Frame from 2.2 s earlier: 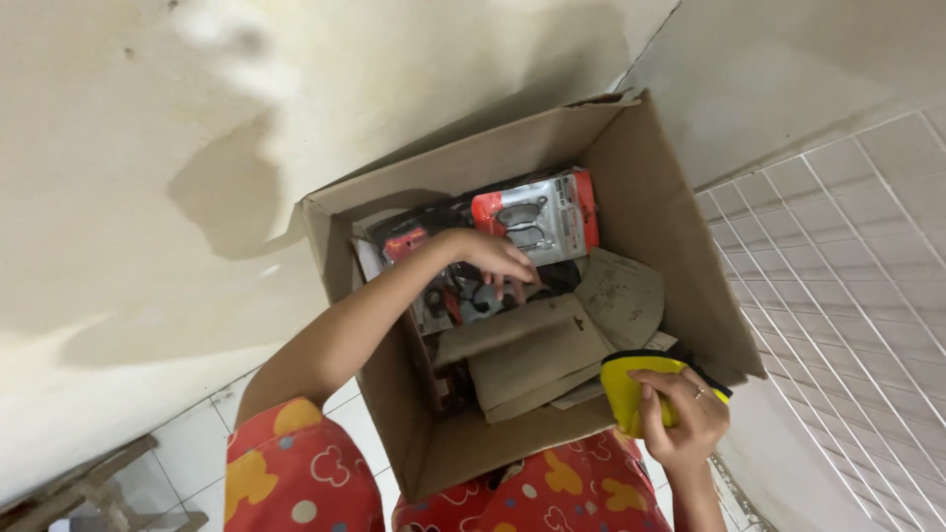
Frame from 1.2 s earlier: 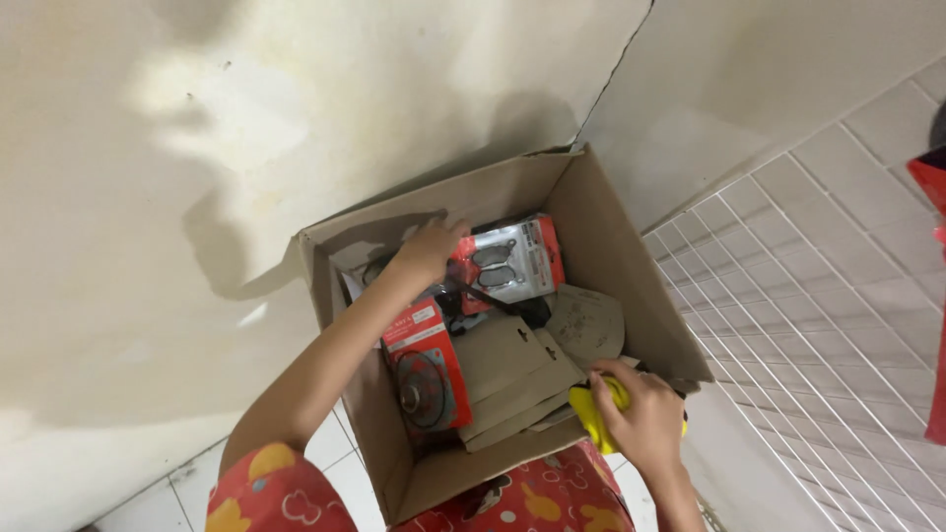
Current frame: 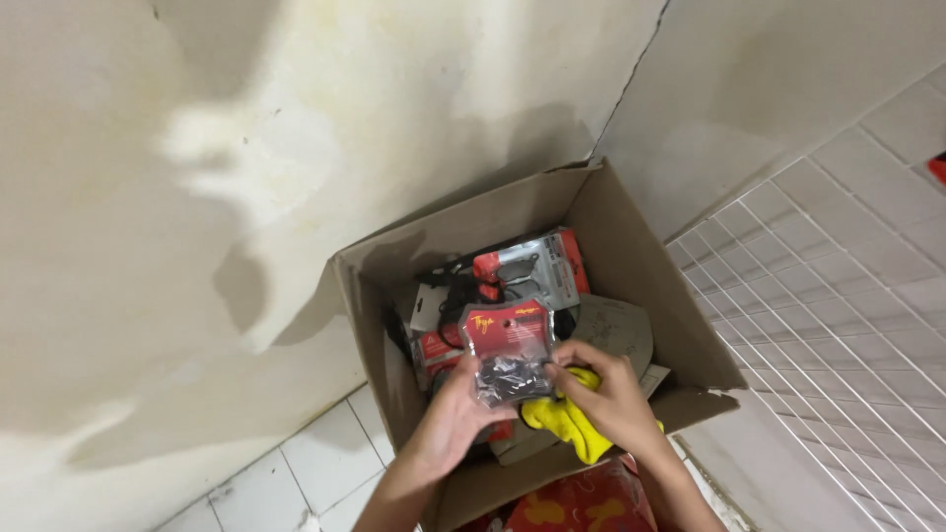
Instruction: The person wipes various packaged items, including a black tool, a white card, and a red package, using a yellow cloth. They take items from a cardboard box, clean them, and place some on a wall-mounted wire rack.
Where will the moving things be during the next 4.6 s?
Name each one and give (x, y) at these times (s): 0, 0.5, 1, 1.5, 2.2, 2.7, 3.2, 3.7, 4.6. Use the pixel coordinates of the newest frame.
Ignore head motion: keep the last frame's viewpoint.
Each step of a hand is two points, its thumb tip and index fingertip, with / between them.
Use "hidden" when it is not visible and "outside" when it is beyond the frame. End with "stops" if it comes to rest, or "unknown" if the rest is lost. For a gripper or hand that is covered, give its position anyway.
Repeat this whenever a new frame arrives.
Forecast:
yellow and black cloth: (573, 417) (601, 407) (529, 375) (528, 384) (526, 395) (527, 404) (515, 427) (542, 406) (547, 383)
small red blister pack of rollers: (508, 353) (519, 374) (504, 376) (501, 375) (504, 376) (507, 382) (497, 373) (494, 375) (504, 361)
left hand: (465, 359)/(508, 352) (497, 374)/(507, 341) (506, 405)/(499, 352) (490, 369)/(495, 342) (472, 372)/(492, 340) (479, 377)/(504, 351) (456, 375)/(485, 354) (455, 379)/(482, 361) (479, 369)/(488, 329)
right hand: (552, 372)/(553, 365) (624, 373)/(611, 370) (526, 405)/(525, 354) (532, 405)/(513, 347) (531, 421)/(513, 361) (514, 396)/(506, 376) (504, 432)/(495, 412) (523, 404)/(517, 385) (531, 365)/(533, 342)

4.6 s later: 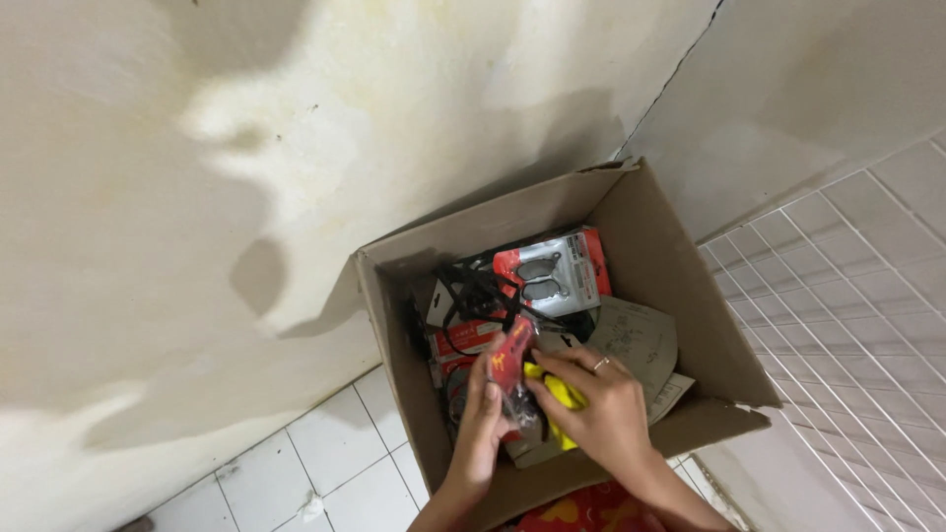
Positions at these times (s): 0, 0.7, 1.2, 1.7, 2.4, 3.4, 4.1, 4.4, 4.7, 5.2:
yellow and black cloth: (556, 399) (547, 393) (558, 392) (552, 406) (552, 386) (561, 373) (581, 385) (545, 435) (564, 396) (560, 407)
small red blister pack of rollers: (511, 375) (514, 383) (511, 383) (524, 358) (508, 361) (520, 369) (513, 363) (515, 359) (510, 367) (509, 368)
left hand: (486, 385)/(494, 341) (486, 386)/(494, 349) (478, 386)/(495, 346) (484, 366)/(505, 321) (465, 345)/(518, 317) (479, 345)/(528, 321) (471, 346)/(518, 328) (467, 342)/(518, 328) (463, 344)/(515, 330) (456, 341)/(516, 326)
right hand: (539, 380)/(541, 356) (528, 377)/(519, 362) (538, 374)/(534, 351) (535, 386)/(528, 360) (532, 375)/(526, 357) (543, 343)/(548, 325) (564, 365)/(561, 350) (526, 418)/(522, 399) (546, 374)/(544, 354) (542, 386)/(543, 367)

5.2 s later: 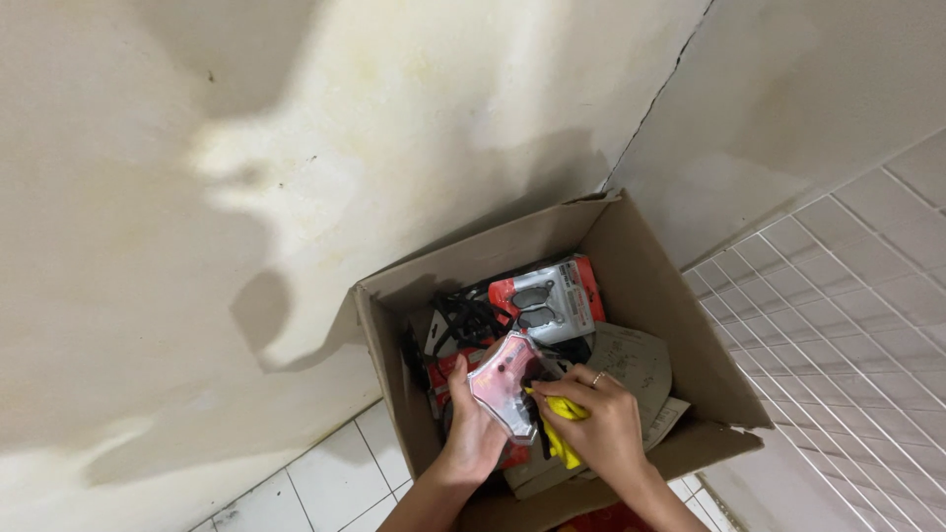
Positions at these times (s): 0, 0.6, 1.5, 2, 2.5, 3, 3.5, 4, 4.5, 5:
yellow and black cloth: (559, 421) (545, 454) (552, 399) (540, 403) (526, 442) (547, 395) (519, 424) (554, 398) (558, 427) (530, 461)
left hand: (456, 357)/(514, 342) (460, 357)/(520, 346) (479, 366)/(525, 359) (493, 362)/(531, 347) (481, 363)/(525, 357) (489, 368)/(528, 353) (475, 362)/(533, 355) (478, 365)/(532, 353) (452, 361)/(506, 349) (445, 361)/(493, 347)
right hand: (540, 400)/(540, 382) (533, 429)/(529, 412) (535, 383)/(534, 365) (526, 380)/(530, 365) (513, 426)/(510, 407) (537, 370)/(540, 354) (501, 401)/(504, 384) (540, 365)/(543, 348) (541, 404)/(541, 386) (516, 445)/(508, 427)

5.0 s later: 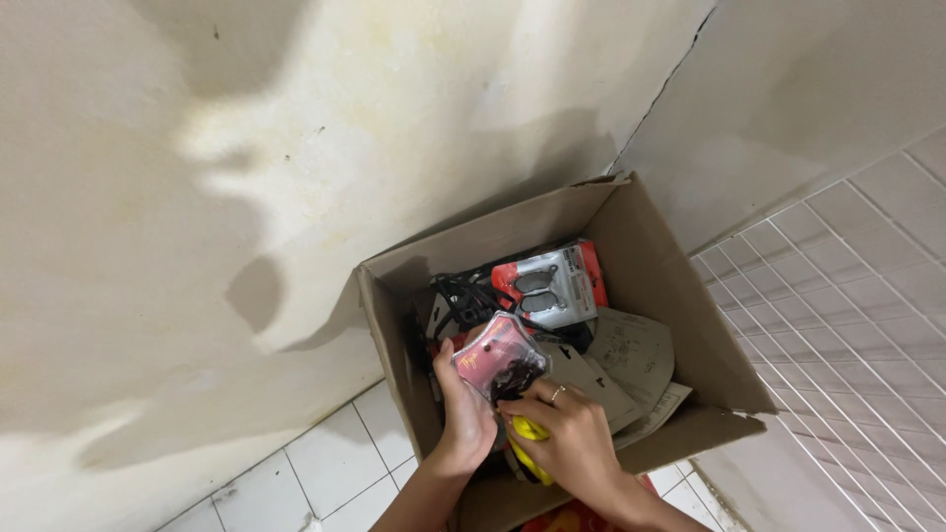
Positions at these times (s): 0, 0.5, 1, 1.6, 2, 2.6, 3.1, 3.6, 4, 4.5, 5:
yellow and black cloth: (528, 442) (536, 436) (529, 444) (552, 379) (545, 370) (522, 426) (519, 412) (543, 376) (560, 400) (556, 406) (525, 455)
small red blister pack of rollers: (500, 361) (496, 361) (499, 362) (496, 365) (505, 376) (505, 360) (506, 358) (504, 371) (491, 364) (470, 383) (470, 355)
left hand: (443, 342)/(492, 329) (441, 343)/(489, 329) (441, 342)/(491, 331) (452, 343)/(500, 322) (468, 346)/(513, 329) (460, 345)/(505, 331) (468, 346)/(516, 332) (468, 349)/(513, 331) (430, 353)/(482, 335) (399, 389)/(446, 320) (404, 362)/(479, 298)
right hand: (513, 426)/(506, 407) (517, 413)/(511, 395) (507, 434)/(508, 406) (534, 373)/(525, 354) (529, 348)/(526, 329) (505, 406)/(500, 387) (501, 395)/(492, 376) (529, 344)/(530, 329) (543, 371)/(541, 353) (527, 421)/(532, 402) (504, 439)/(504, 424)

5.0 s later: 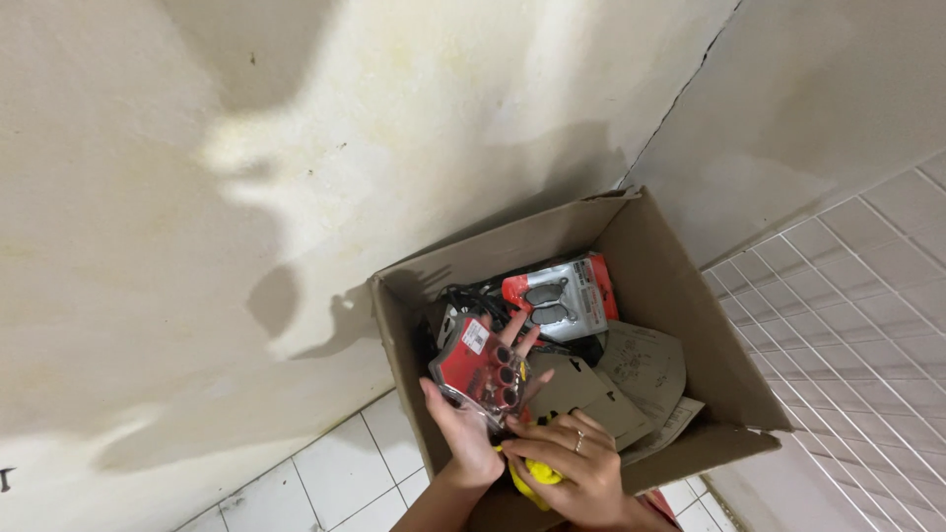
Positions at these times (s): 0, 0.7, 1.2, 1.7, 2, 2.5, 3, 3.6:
yellow and black cloth: (534, 473) (523, 451) (551, 415) (535, 444) (547, 458) (527, 405) (536, 391) (569, 407)
small red blister pack of rollers: (479, 371) (475, 372) (501, 387) (508, 381) (504, 376) (499, 373) (501, 382) (508, 391)
left hand: (413, 378)/(488, 313) (415, 364)/(480, 316) (466, 359)/(514, 317) (477, 347)/(520, 325) (465, 346)/(512, 311) (454, 346)/(518, 316) (469, 354)/(540, 331) (457, 361)/(518, 330)
right hand: (512, 456)/(513, 441) (517, 435)/(515, 407) (540, 390)/(530, 364) (523, 428)/(510, 408) (524, 438)/(510, 420) (503, 412)/(504, 398) (508, 410)/(498, 393) (556, 383)/(557, 369)

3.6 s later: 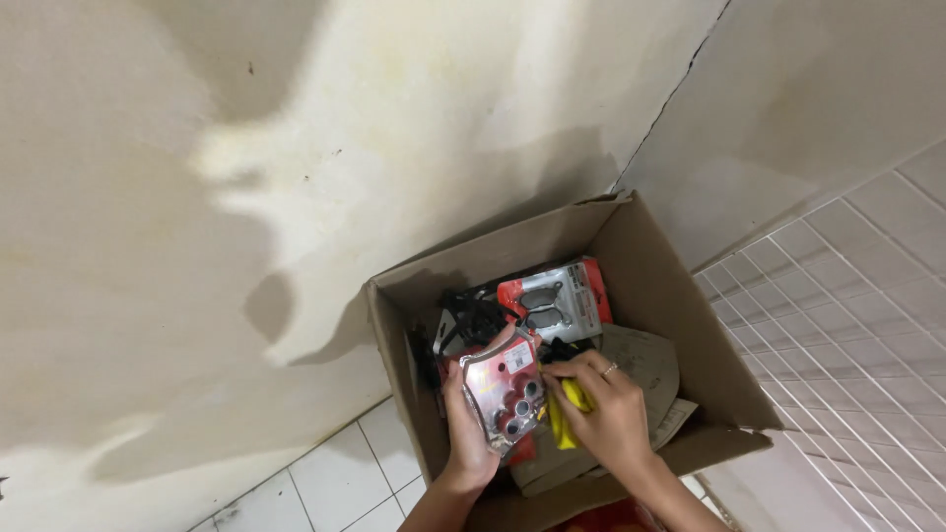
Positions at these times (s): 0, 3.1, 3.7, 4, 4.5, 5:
yellow and black cloth: (565, 405) outside outside outside outside (711, 467)
small red blister pack of rollers: (504, 389) outside outside hidden hidden hidden
right hand: (552, 382)/(552, 367) outside outside unknown

